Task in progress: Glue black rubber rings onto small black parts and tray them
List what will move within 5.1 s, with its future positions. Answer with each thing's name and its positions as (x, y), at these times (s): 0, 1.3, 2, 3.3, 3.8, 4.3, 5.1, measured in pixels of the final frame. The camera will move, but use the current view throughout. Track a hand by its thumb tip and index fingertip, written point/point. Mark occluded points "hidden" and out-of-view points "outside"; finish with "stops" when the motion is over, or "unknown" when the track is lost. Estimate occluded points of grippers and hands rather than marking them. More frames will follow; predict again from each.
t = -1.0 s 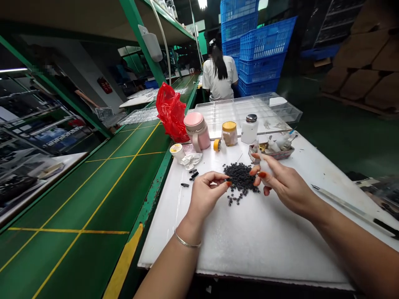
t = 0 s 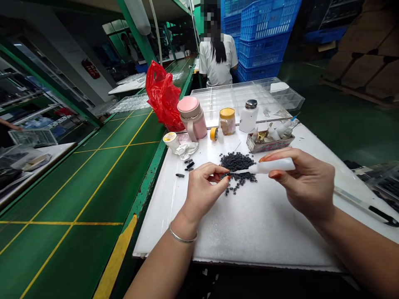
small white glue bottle: (274, 166) (272, 167) (271, 160) (281, 160) (272, 168) (270, 170) (266, 176)
small black plastic part: (227, 174) (226, 176) (228, 171) (256, 164) (250, 175) (247, 178) (244, 187)
left hand: (228, 177)/(230, 174) (229, 178)/(232, 175) (233, 176)/(228, 169) (227, 174)/(229, 173) (222, 185)/(226, 184) (233, 182)/(231, 180) (233, 178)/(225, 178)
right hand: (265, 170)/(267, 163) (264, 171)/(265, 165) (254, 166)/(261, 157) (255, 163)/(262, 170) (251, 168)/(258, 176) (248, 173)/(255, 179) (246, 187)/(252, 191)

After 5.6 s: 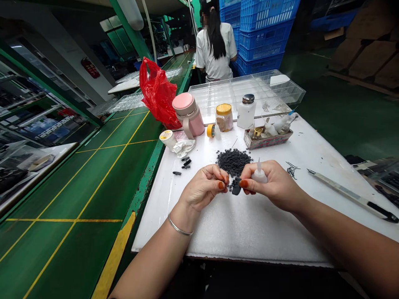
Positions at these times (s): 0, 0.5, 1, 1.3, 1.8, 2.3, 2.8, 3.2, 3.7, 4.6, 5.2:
small white glue bottle: (259, 175) (259, 178) (258, 179) (257, 179) (257, 179) (256, 180) (257, 179) (261, 173) (300, 141) (310, 133) (279, 157)
small black plastic part: (236, 186) (236, 190) (233, 190) (233, 190) (233, 191) (233, 190) (232, 187) (236, 182) (268, 143) (278, 133) (250, 163)
left hand: (229, 185)/(218, 181) (227, 183)/(222, 179) (231, 187)/(224, 183) (231, 188)/(225, 184) (232, 189)/(224, 184) (234, 190)/(224, 185) (233, 188)/(225, 180) (227, 172)/(226, 172) (240, 179)/(242, 179) (256, 151)/(254, 153) (236, 154)/(230, 157)
right hand: (238, 187)/(245, 190) (237, 192)/(245, 194) (234, 190)/(243, 195) (233, 190)/(243, 195) (233, 190)/(243, 196) (232, 187)/(242, 195) (233, 186)/(242, 194) (237, 181)/(246, 186) (273, 138)/(275, 147) (285, 127)/(282, 139) (251, 161)/(259, 170)

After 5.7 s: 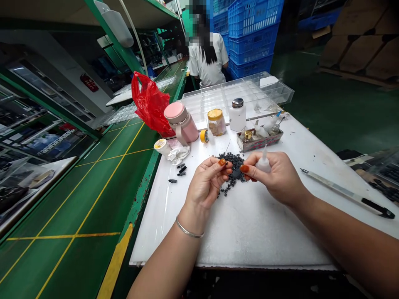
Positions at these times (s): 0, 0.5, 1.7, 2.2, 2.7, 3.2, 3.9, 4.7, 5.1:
small white glue bottle: (263, 164) (262, 168) (260, 169) (260, 171) (261, 181) (256, 173) (251, 174) (256, 173) (257, 174)
small black plastic part: (236, 173) (235, 175) (234, 177) (234, 177) (237, 189) (237, 187) (233, 186) (231, 183) (232, 182)
left hand: (226, 162)/(222, 164) (227, 164)/(227, 164) (233, 167)/(232, 169) (235, 170)/(231, 169) (236, 184)/(233, 185) (236, 182)/(231, 183) (232, 182)/(228, 182) (226, 175)/(227, 177) (228, 174)/(227, 175)
right hand: (237, 169)/(245, 176) (236, 173)/(244, 179) (234, 173)/(244, 181) (237, 174)/(247, 182) (239, 187)/(250, 192) (238, 183)/(247, 189) (234, 184)/(243, 188) stops

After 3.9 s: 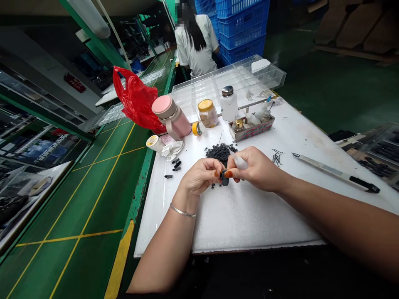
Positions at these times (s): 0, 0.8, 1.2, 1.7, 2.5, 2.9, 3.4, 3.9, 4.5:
left hand: (222, 172)/(220, 173) (216, 166)/(218, 169) (218, 165)/(219, 167) (219, 165)/(219, 166) (221, 176)/(222, 172) (222, 174)/(218, 172) (218, 170)/(222, 168) (220, 171)/(222, 169) (218, 163)/(223, 162)
right hand: (225, 174)/(234, 178) (222, 174)/(231, 177) (223, 172)/(232, 176) (229, 169)/(236, 176) (228, 176)/(235, 182) (226, 175)/(236, 181) (221, 173)/(231, 177) (220, 172)/(231, 178) (219, 166)/(230, 172)

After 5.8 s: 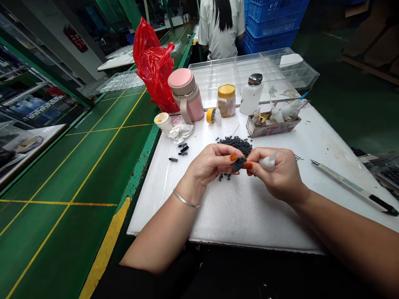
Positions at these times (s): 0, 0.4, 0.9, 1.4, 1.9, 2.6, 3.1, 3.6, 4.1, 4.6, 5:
small white glue bottle: (268, 163) (266, 164) (274, 153) (270, 159) (266, 153) (269, 159) (269, 165) (269, 167) (267, 169) (270, 169) (272, 172)
small black plastic part: (239, 164) (238, 164) (242, 154) (242, 155) (242, 153) (242, 154) (242, 154) (242, 156) (242, 156) (241, 157) (239, 155)
left hand: (241, 158)/(243, 158) (240, 159)/(242, 158) (239, 149)/(243, 146) (243, 157)/(241, 152) (244, 158)/(240, 148) (243, 159)/(236, 148) (244, 157)/(242, 149) (240, 154)/(241, 149) (240, 151)/(241, 149) (231, 143)/(229, 142) (233, 147)/(230, 147)
right hand: (242, 163)/(249, 173) (242, 163)/(248, 173) (245, 154)/(247, 162) (245, 158)/(246, 166) (243, 160)/(248, 168) (244, 160)/(246, 169) (249, 161)/(247, 164) (251, 160)/(249, 164) (253, 161)/(249, 166) stops

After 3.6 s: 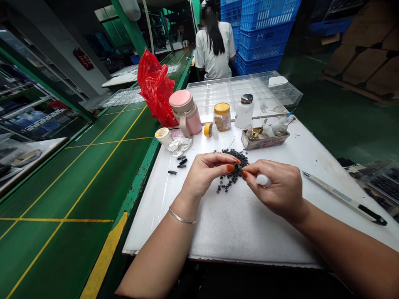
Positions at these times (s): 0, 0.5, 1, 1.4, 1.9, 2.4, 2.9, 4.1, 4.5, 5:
small white glue bottle: (263, 180) (261, 182) (264, 182) (265, 185) (265, 187) (271, 188) (270, 188) (269, 189) (267, 186) (265, 185)
small black plastic part: (238, 169) (238, 170) (237, 171) (235, 169) (235, 169) (240, 170) (239, 170) (238, 174) (237, 177) (236, 178)
left hand: (236, 168)/(237, 163) (236, 165)/(237, 163) (227, 158)/(226, 157) (229, 162)/(227, 161) (229, 163)/(228, 163) (219, 159)/(216, 152) (219, 162)/(211, 157) (228, 163)/(218, 165) (238, 171)/(231, 173) (238, 172)/(232, 174)
right hand: (247, 174)/(245, 177) (248, 174)/(245, 179) (250, 175)/(247, 180) (250, 175)/(247, 178) (249, 175)/(245, 178) (250, 175)/(249, 177) (249, 176)/(248, 178) (249, 178)/(248, 182) (247, 180)/(249, 186) (244, 182)/(248, 188)

